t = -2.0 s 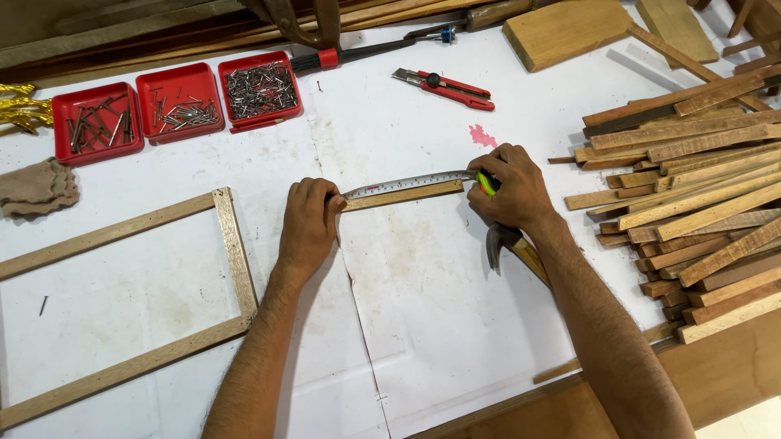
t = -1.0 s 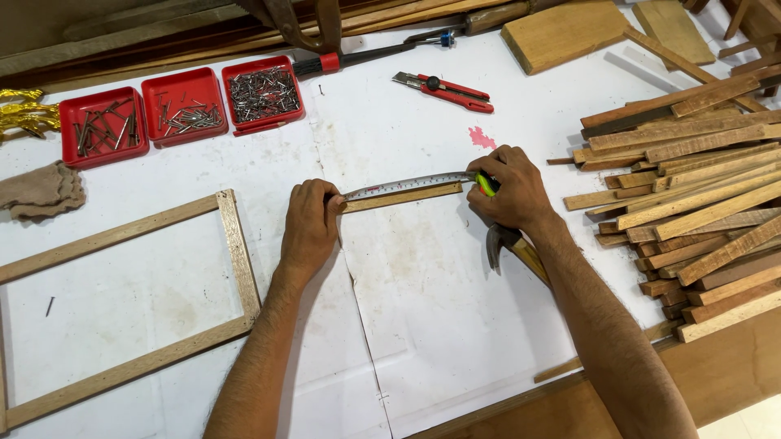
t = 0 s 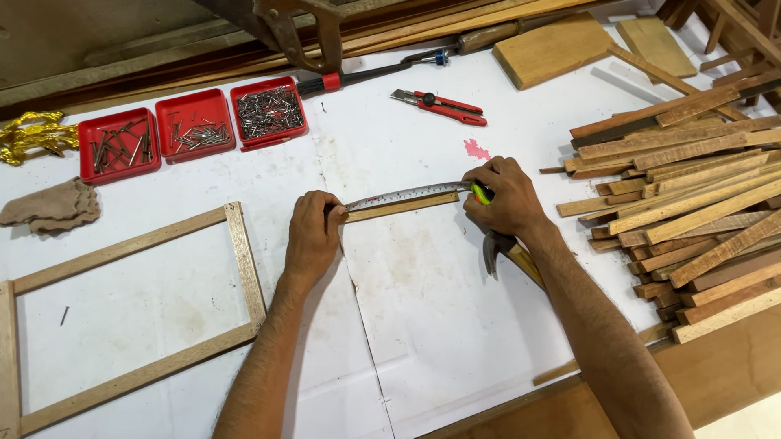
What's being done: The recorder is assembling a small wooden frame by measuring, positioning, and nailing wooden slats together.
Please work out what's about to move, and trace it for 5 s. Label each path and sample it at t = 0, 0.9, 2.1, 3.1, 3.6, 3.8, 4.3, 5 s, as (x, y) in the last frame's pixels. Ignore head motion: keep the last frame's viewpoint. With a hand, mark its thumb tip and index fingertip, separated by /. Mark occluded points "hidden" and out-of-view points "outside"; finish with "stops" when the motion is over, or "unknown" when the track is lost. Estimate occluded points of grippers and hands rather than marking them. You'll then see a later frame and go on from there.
green and black tape measure: (482, 193) (487, 190) (556, 261) (587, 265) stops
short yellowish wooden slat: (402, 206) (401, 206) (395, 226) (392, 211) (363, 208) (318, 231) (236, 252) (283, 243)
rectangular wooden frame: (117, 317) (117, 317) (117, 317) (117, 317) (117, 317) (117, 317) (117, 317) (175, 301)
left hand: (343, 206)/(338, 209) (338, 203)/(335, 204) (537, 256)/(546, 244) (320, 260)/(313, 239) (294, 267)/(286, 243) (242, 284)/(227, 260) (59, 362)/(25, 349) (73, 350)/(58, 333)
right hand: (470, 201)/(468, 182) (473, 197)/(469, 177) (557, 278)/(584, 260) (386, 224)/(381, 207) (371, 219)/(374, 208) (312, 228)/(319, 214) (227, 286)/(254, 257) (283, 278)/(299, 240)

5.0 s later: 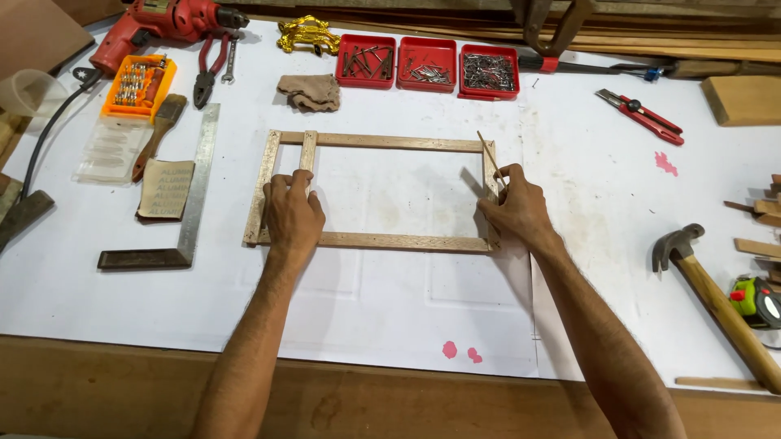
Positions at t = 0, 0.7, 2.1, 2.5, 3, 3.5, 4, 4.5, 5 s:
short yellowish wooden slat: (497, 173) (425, 185) (363, 183) (363, 181) (363, 182) stops
rectangular wooden frame: (376, 191) (388, 192) (392, 191) (393, 191) (395, 192) (398, 195) (388, 176) stops
left hand: (313, 195)/(308, 178) (345, 182)/(334, 162) (355, 211)/(354, 175) (356, 211)/(354, 175) (352, 209)/(353, 176) (350, 208)/(350, 177) (461, 179)/(461, 160) (671, 236)/(677, 222) outside
right hand: (481, 203)/(502, 177) (429, 170)/(420, 182) (368, 173)/(379, 179) (367, 172)/(377, 179) (370, 168)/(383, 177) (388, 172)/(398, 177) (495, 175)/(499, 177) (712, 248)/(712, 251) outside

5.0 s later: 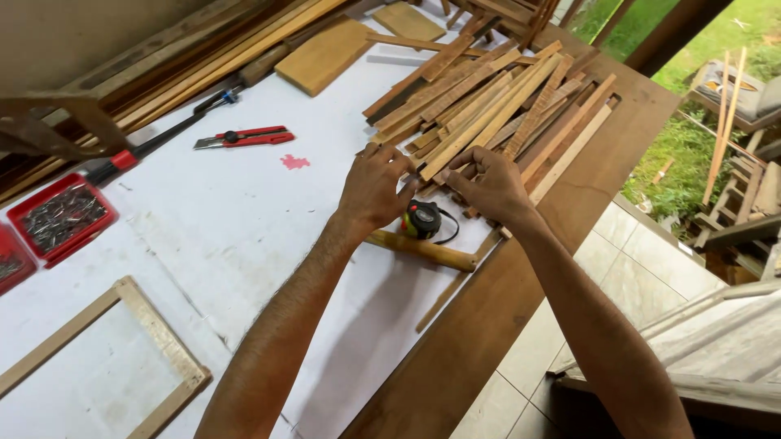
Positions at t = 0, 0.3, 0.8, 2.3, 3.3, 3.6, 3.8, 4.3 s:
left hand: (414, 184)/(409, 173) (438, 177)/(432, 156) (441, 176)/(444, 167) (296, 242)/(285, 218) outside outside outside outside
right hand: (445, 176)/(454, 172) (478, 176)/(487, 145) (475, 183)/(488, 145) (323, 248)/(323, 206) (57, 238)/(63, 230) (58, 218)/(48, 213) (65, 218)/(52, 214) (56, 215)/(63, 209)

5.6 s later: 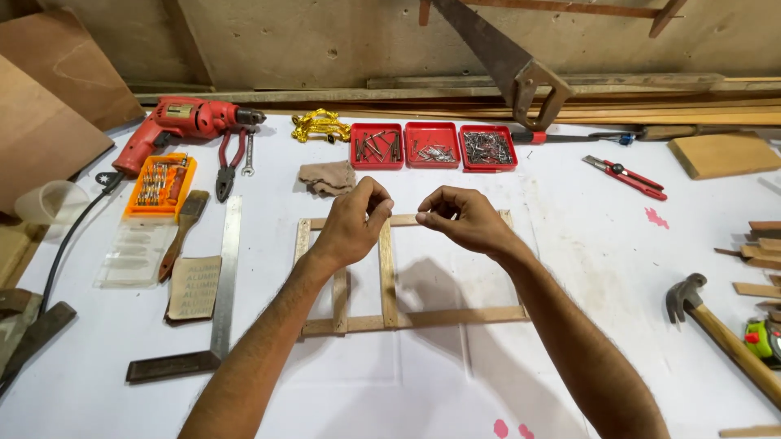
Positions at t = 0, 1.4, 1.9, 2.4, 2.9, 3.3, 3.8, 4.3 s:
left hand: (391, 204)/(383, 203) (378, 238)/(378, 235) (381, 242)/(382, 239) (380, 245)/(380, 241) (373, 244)/(370, 239) (365, 249)/(364, 241) (367, 250)/(366, 240) (373, 263)/(374, 258)
right hand: (419, 217)/(422, 216) (390, 264)/(401, 252) (393, 263)/(401, 253) (389, 264)/(396, 253) (424, 255)/(433, 245) (512, 270)/(526, 252) (515, 273)/(522, 250) (390, 255)/(405, 239)

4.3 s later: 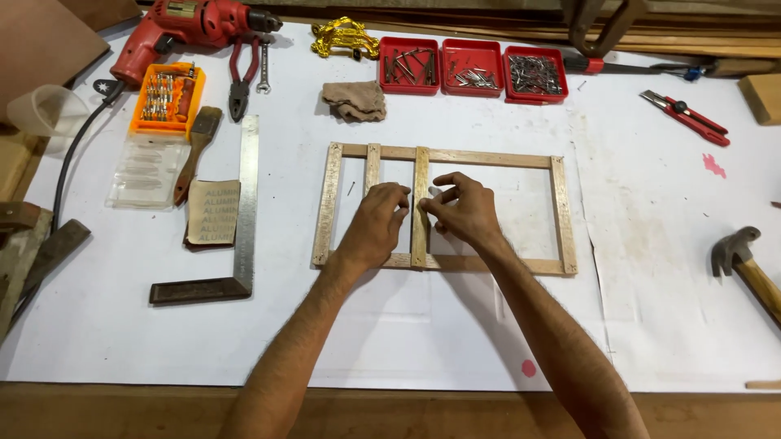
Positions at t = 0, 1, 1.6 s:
short yellowish wooden slat: (420, 209) (416, 204) (454, 199)
left hand: (405, 210)/(406, 204) (406, 210)/(408, 205) (575, 181)/(567, 175)
right hand: (423, 203)/(438, 185) (420, 202)/(427, 191) (590, 209)/(591, 197)

